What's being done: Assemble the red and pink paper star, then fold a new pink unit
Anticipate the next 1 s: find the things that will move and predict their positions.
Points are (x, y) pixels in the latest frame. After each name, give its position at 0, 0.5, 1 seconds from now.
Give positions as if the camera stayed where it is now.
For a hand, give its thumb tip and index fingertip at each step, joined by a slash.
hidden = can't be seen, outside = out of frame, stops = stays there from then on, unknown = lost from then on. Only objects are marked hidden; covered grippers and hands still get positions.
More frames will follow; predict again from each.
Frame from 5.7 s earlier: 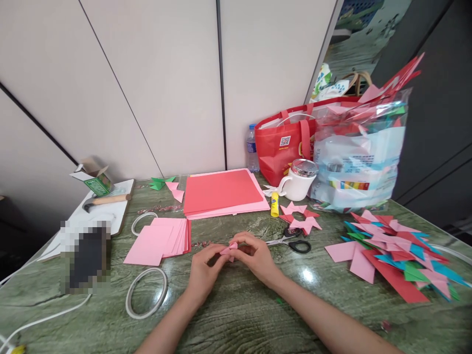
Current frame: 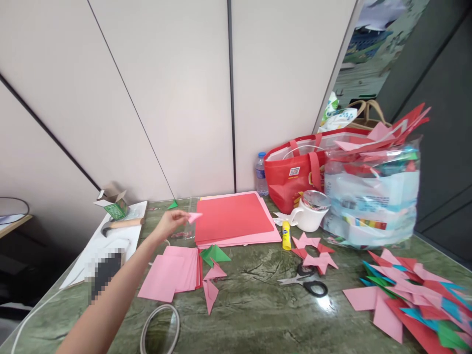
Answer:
pink folded paper unit: (194, 216) (224, 293) (224, 293)
green folded paper unit: (173, 205) (174, 203) (199, 225)
left hand: (188, 219)/(189, 219) (181, 198)/(179, 196) (193, 230)/(199, 224)

